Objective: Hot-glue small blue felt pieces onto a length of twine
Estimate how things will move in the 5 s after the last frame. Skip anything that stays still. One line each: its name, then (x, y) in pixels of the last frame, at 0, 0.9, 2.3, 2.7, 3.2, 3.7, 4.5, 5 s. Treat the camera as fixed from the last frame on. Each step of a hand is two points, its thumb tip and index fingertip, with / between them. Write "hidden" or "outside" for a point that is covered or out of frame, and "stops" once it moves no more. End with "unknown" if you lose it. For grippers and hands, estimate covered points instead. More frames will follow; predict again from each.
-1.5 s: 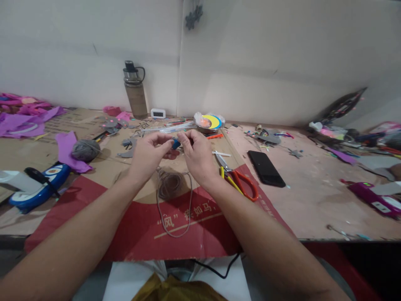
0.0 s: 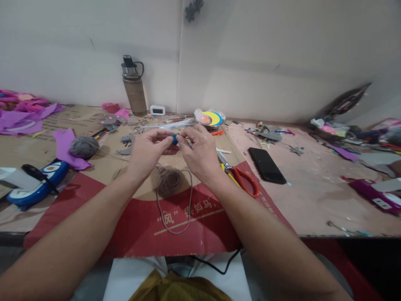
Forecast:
small blue felt star: (175, 140) (176, 142) (173, 140) (174, 142) (173, 142) (174, 144) (180, 151) (176, 149)
left hand: (176, 137)/(174, 135) (178, 137)/(176, 138) (174, 135)/(173, 137) (176, 136)/(172, 137) (175, 136)/(171, 139) (174, 140)/(173, 141) (182, 144)/(181, 148) (178, 142)/(174, 147)
right hand: (180, 136)/(179, 143) (178, 139)/(176, 146) (177, 136)/(177, 142) (177, 138)/(177, 141) (178, 137)/(179, 140) (177, 138)/(177, 141) (182, 144)/(185, 148) (181, 146)/(179, 141)

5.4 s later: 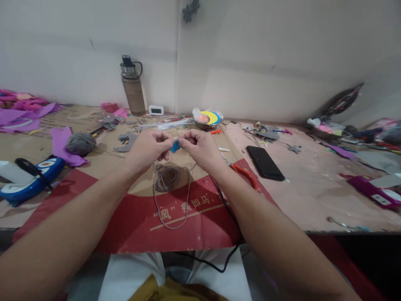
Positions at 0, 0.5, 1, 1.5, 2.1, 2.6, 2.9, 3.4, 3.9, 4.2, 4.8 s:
small blue felt star: (175, 146) (176, 147) (176, 147) (175, 150) (173, 144) (174, 142) (174, 142) (176, 142) (175, 143) (170, 141) (165, 134)
left hand: (177, 142)/(175, 144) (178, 140)/(176, 146) (176, 140)/(176, 144) (177, 146)/(176, 148) (175, 139)/(174, 141) (174, 138)/(173, 141) (174, 137)/(174, 141) (178, 137)/(177, 141) (178, 139)/(173, 141) (172, 135)/(167, 140) (165, 129)/(167, 132)
right hand: (178, 139)/(180, 143) (180, 139)/(184, 145) (181, 140)/(184, 145) (176, 141)/(180, 148) (179, 141)/(180, 143) (181, 143)/(178, 146) (180, 141)/(182, 145) (181, 138)/(180, 138) (179, 139)/(179, 141) (178, 136)/(177, 141) (181, 142)/(180, 152)

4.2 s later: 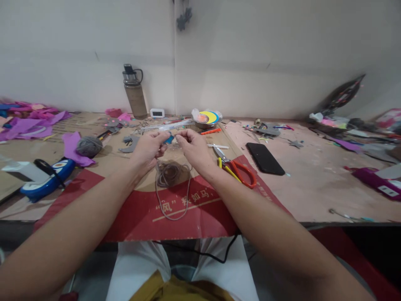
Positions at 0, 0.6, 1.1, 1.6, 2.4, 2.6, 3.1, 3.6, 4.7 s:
small blue felt star: (169, 140) (165, 133) (160, 129) (154, 129) (154, 128) (153, 127) (154, 128) (153, 127) (165, 132)
blue hot glue gun: hidden hidden (196, 145) (186, 120) (181, 124) (181, 125) (181, 125) (180, 125) (204, 146)
left hand: (171, 134)/(166, 139) (165, 129)/(166, 131) (164, 131)/(162, 130) (158, 129)/(157, 129) (159, 128)/(155, 129) (158, 128)/(154, 128) (158, 128)/(154, 129) (157, 127)/(154, 127) (166, 129)/(165, 131)
right hand: (176, 135)/(176, 139) (180, 141)/(180, 150) (195, 150)/(197, 152) (185, 133)/(184, 125) (182, 138)/(179, 123) (182, 138)/(179, 124) (182, 138)/(179, 123) (182, 138)/(179, 123) (167, 138)/(172, 130)

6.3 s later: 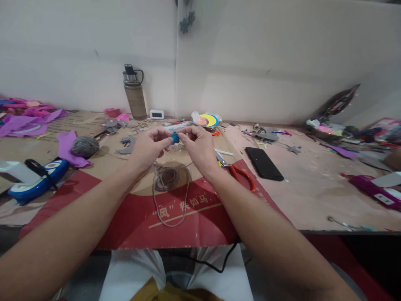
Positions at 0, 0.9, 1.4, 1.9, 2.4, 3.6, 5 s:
small blue felt star: (175, 138) (179, 150) (178, 142) (179, 147) (177, 139) (174, 136) (172, 134)
left hand: (176, 139)/(172, 138) (178, 141)/(181, 146) (178, 142)/(177, 142) (178, 144)/(178, 143) (176, 143)/(176, 142) (177, 141)/(174, 136) (177, 141)/(173, 139)
right hand: (180, 133)/(179, 135) (179, 145)/(176, 148) (182, 142)/(179, 145) (180, 143)/(177, 146) (184, 140)/(180, 142) (183, 141)/(179, 143) (180, 140)/(181, 143)

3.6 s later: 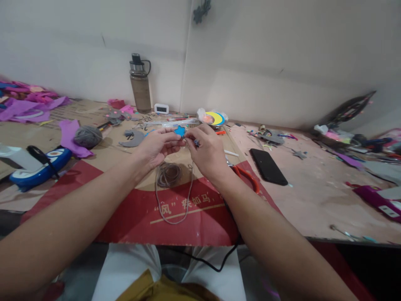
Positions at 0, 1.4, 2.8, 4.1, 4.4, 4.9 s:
left hand: (182, 137)/(180, 132) (183, 137)/(179, 135) (184, 144)/(184, 146) (183, 136)/(183, 138) (187, 137)/(183, 138) (184, 133)/(180, 139)

